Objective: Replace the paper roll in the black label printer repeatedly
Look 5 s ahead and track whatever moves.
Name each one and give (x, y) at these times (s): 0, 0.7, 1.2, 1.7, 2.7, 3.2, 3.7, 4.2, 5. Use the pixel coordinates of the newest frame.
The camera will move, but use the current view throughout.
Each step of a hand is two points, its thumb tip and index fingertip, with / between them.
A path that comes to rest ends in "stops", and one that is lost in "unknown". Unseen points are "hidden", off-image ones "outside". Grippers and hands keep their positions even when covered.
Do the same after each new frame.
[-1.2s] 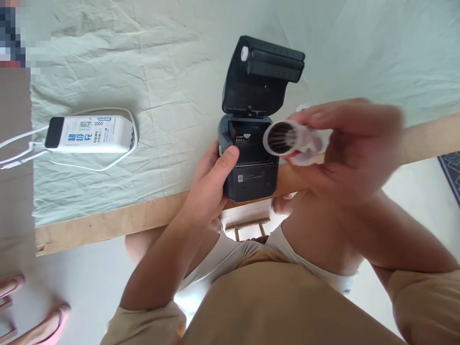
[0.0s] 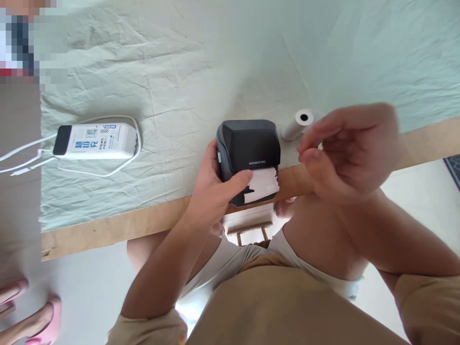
paper roll with wide core: (260, 180) (260, 180) (254, 183) (251, 149) (337, 96) (353, 98) stops
paper roll with narrow core: (298, 124) (298, 124) (298, 124) (298, 124) (298, 124) (298, 124) (318, 112) (256, 143) (252, 161)
left hand: (255, 167)/(235, 141) (232, 138)/(238, 138) (222, 134)/(231, 152) (219, 130)/(242, 154) (209, 123)/(238, 153) (224, 126)/(239, 153) unknown
right hand: (303, 146)/(306, 140) (260, 157)/(288, 159) (258, 174)/(294, 161) (261, 146)/(253, 142) (321, 117)/(342, 87) (312, 132)/(320, 85) (303, 129)/(309, 105) (263, 145)/(256, 150) (303, 143)/(308, 84)

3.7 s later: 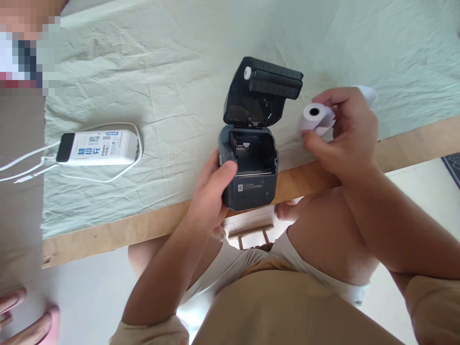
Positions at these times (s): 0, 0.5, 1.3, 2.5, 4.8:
paper roll with narrow core: (314, 117) (255, 148) (252, 165) (259, 186) (293, 123)
right hand: (301, 133)/(306, 110) (262, 149)/(255, 153) (300, 147)/(304, 91) (259, 167)/(252, 129) (284, 134)/(289, 106)

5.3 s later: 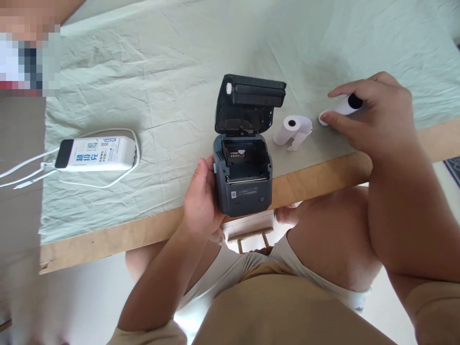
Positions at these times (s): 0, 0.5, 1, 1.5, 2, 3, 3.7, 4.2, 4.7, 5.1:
paper roll with wide core: (342, 108) (285, 151) (247, 164) (246, 172) (254, 195) (252, 194) (250, 195) (250, 168) (317, 125) (355, 101)
left hand: (216, 144)/(234, 159) (233, 157)/(237, 159) (235, 163)/(234, 160) (254, 188)/(234, 161) (244, 167)/(235, 157) (243, 156)/(236, 157) (225, 150)/(227, 164) (229, 150)/(232, 168) (221, 149)/(235, 161) (222, 147)/(235, 162)
right hand: (317, 114)/(319, 97) (266, 157)/(258, 139) (265, 160)/(255, 173) (276, 148)/(285, 90) (256, 175)/(288, 169) (250, 172)/(289, 163) (256, 176)/(300, 167) (258, 156)/(255, 160) unknown

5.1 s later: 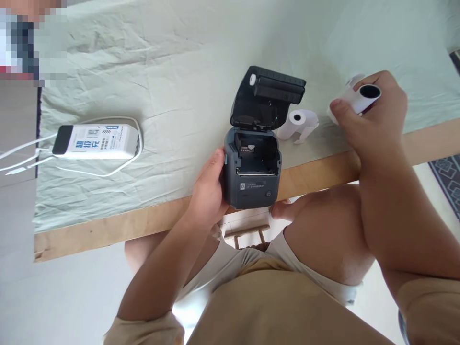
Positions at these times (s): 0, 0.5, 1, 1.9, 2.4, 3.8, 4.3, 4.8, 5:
paper roll with wide core: (356, 100) (333, 104) (339, 106) stops
paper roll with narrow core: (293, 123) (293, 123) (294, 123) (258, 161) (254, 164) (252, 157) (257, 157) (312, 128) (292, 127)
left hand: (229, 137)/(240, 153) (234, 139)/(242, 151) (236, 138)/(244, 155) (248, 148)/(246, 151) (258, 168)/(240, 140) (233, 136)/(237, 150) (236, 136)/(242, 154) (230, 135)/(235, 152) (228, 134)/(235, 151)
right hand: (323, 111)/(343, 99) (325, 119)/(335, 85) (280, 133)/(285, 109) (261, 169)/(265, 180) (289, 152)/(302, 92) (288, 129)/(292, 134) (268, 163)/(251, 148) (278, 140)/(297, 128) (275, 143)/(282, 124)

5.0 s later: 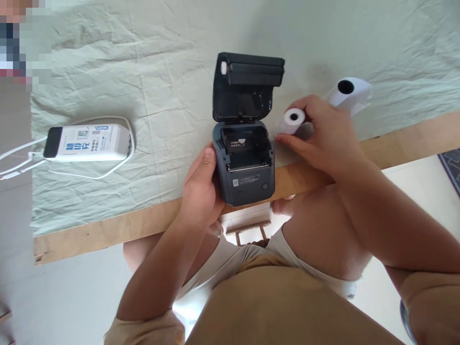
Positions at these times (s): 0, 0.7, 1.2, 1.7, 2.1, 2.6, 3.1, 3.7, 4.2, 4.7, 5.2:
paper roll with wide core: (344, 94) (360, 78) (257, 140) (243, 157) (248, 163) (253, 186) (251, 184) (249, 190) (247, 151) (379, 66) (367, 86)
left hand: (220, 131)/(229, 150) (218, 134)/(230, 149) (235, 141)/(238, 145) (259, 160)/(236, 151) (254, 165)/(237, 150) (249, 157)/(239, 144) (208, 131)/(230, 148) (211, 132)/(228, 158) (216, 135)/(229, 153) (216, 131)/(239, 149) (218, 133)/(241, 147)
right hand: (273, 139)/(280, 119) (251, 155)/(240, 131) (258, 139)/(253, 139) (251, 196)/(257, 190) (288, 137)/(295, 107) (253, 166)/(288, 154) (254, 172)/(285, 156) (253, 166)/(292, 161) (253, 146)/(252, 146) (388, 47)/(353, 55) (336, 88)/(355, 82)

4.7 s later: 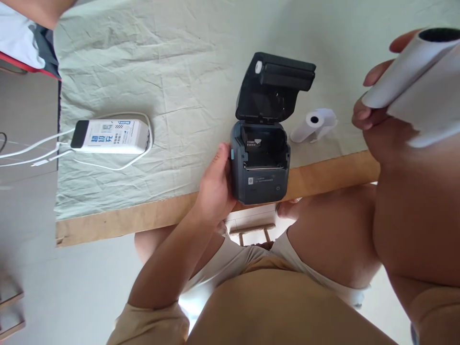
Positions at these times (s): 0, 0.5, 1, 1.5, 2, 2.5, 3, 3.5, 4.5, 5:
paper roll with wide core: (406, 69) (388, 90) (378, 87) (369, 93) stops
paper roll with narrow core: (308, 126) (308, 126) (308, 126) (310, 124) (309, 123) (283, 139) (265, 158) (269, 161) (274, 184) (274, 183)
left hand: (234, 128)/(255, 147) (237, 130)/(256, 145) (232, 128)/(260, 143) (231, 129)/(254, 143) (249, 136)/(257, 149) (256, 143)/(251, 148) (258, 149)/(250, 149) (271, 173)/(251, 144) (260, 152)/(254, 142) (263, 151)/(254, 143)
right hand: (416, 51)/(375, 59) (353, 92)/(374, 86) (346, 103)/(383, 79) (293, 136)/(297, 106) (304, 137)/(300, 110) (273, 149)/(274, 142) (271, 173)/(275, 181) (304, 143)/(316, 87) (273, 161)/(265, 124) (271, 162)/(265, 124)

